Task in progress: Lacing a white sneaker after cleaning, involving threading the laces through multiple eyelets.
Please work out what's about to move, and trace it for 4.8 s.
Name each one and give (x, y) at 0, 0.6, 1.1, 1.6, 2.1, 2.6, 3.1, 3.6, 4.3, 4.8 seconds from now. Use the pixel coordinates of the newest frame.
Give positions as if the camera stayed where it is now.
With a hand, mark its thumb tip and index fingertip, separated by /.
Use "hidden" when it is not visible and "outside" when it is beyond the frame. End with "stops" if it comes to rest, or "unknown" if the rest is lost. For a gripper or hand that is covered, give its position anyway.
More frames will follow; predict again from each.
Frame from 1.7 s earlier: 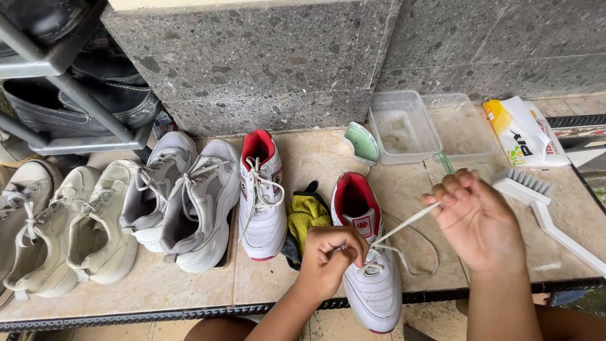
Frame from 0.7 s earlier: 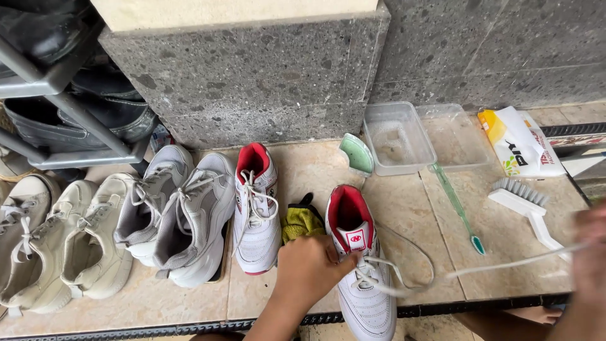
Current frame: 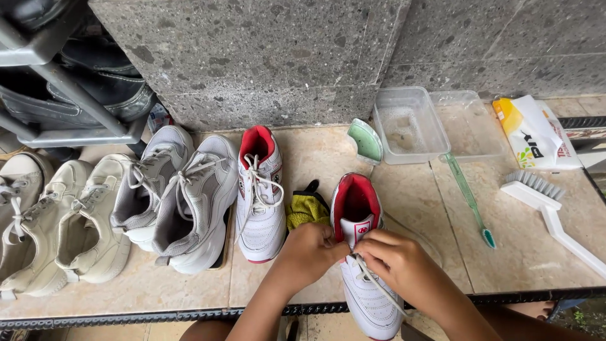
white shoelace: (365, 267) (366, 267) (366, 265) (347, 258) (362, 265) (293, 244) (370, 249) (254, 233) (355, 259) (381, 247)
left hand: (348, 248)/(326, 257) (351, 246)/(323, 260) (345, 253)/(332, 261) (307, 264)/(309, 266) (346, 259)/(340, 266) (192, 211)/(193, 221) (349, 249)/(359, 247) (111, 238)/(131, 206) (356, 229)/(348, 196) (351, 220)/(346, 222)
right hand: (363, 255)/(355, 254) (357, 252)/(350, 253) (357, 255)/(352, 252) (362, 255)/(356, 255) (361, 256)/(355, 254) (363, 257)/(355, 254) (369, 245)/(357, 251) (369, 243)/(354, 253) (377, 264)/(385, 267) (417, 262)/(402, 240)

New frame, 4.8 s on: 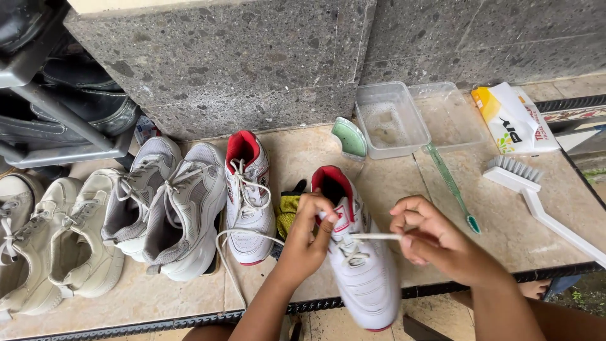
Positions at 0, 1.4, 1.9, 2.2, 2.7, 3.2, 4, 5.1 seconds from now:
white sneaker with red lining: (354, 250) (322, 256) (324, 262) (327, 256) (331, 249) (335, 247) (337, 249) (342, 255)
white shoelace: (365, 238) (316, 248) (323, 253) (336, 248) (328, 252) (347, 249) (345, 252) (343, 260)
left hand: (333, 214)/(328, 216) (313, 241)/(314, 237) (318, 258)/(331, 218) (317, 233)/(328, 230) (296, 217)/(308, 210) (344, 249)/(343, 254) (343, 237)/(340, 244) (335, 247)/(348, 243)
right hand: (399, 248)/(384, 229) (313, 257)/(304, 223) (334, 249)/(350, 244) (367, 215)/(358, 203) (348, 243)/(348, 227) (363, 235)/(348, 227) (356, 249)/(352, 251) (359, 245)/(354, 248)

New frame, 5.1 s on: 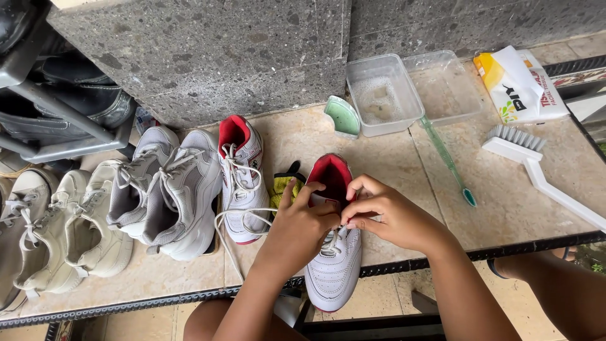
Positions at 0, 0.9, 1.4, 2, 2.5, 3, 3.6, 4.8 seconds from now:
white sneaker with red lining: (332, 234) (339, 238) (336, 239) (337, 240) (337, 239) (344, 239) stops
white shoelace: (334, 239) (341, 242) (338, 243) (340, 244) (342, 242) (352, 239) (353, 240) (364, 232)
left hand: (326, 226)/(340, 222) (344, 233)/(343, 234) (343, 228)/(340, 229) (340, 242)/(344, 229) (343, 237)/(343, 231) (343, 227)/(344, 230) (339, 230)/(339, 233) (342, 228)/(348, 228)
right hand: (349, 223)/(344, 227) (356, 231)/(372, 225) (354, 239)/(365, 243) (349, 239)/(355, 246) (356, 232)/(368, 251) (364, 234)/(376, 240) (360, 232)/(368, 236) (414, 190)/(409, 184)

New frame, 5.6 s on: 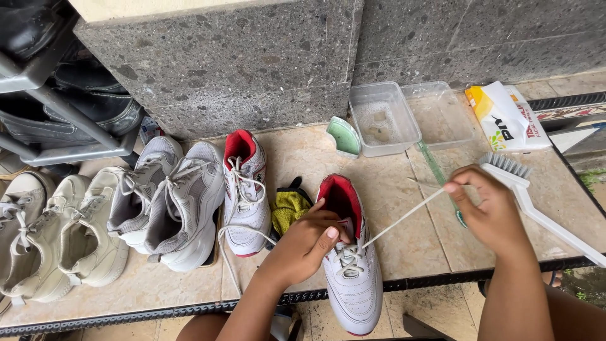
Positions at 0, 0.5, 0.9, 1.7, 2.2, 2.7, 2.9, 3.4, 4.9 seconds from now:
white shoelace: (383, 232) (359, 251) (366, 244) (362, 247) (356, 251) (345, 255) (349, 250) (353, 249) (359, 247)
left hand: (334, 226)/(351, 246) (343, 231)/(350, 217) (339, 230)/(353, 220) (349, 227)/(354, 216) (345, 231)/(349, 214) (336, 262)/(309, 258) (339, 244)/(332, 247) (336, 246)/(317, 253) (212, 195)/(242, 168)
right hand: (446, 189)/(446, 194) (367, 246)/(373, 244) (383, 225)/(388, 233) (378, 224)/(378, 235) (387, 228)/(386, 237) (363, 252)/(365, 246) (360, 244)/(368, 248) (367, 241)/(376, 245) outside

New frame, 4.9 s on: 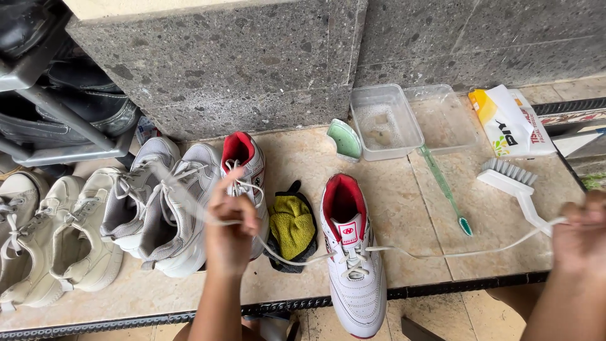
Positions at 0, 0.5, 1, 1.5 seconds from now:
white shoelace: (360, 254) (346, 249) (341, 250) (339, 251)
left hand: (209, 201)/(240, 173) (334, 225)/(337, 215) (331, 237)/(334, 220) (326, 231)/(335, 217)
right hand: outside (354, 245)/(348, 239) (350, 242)/(346, 238) (340, 241)/(338, 241)

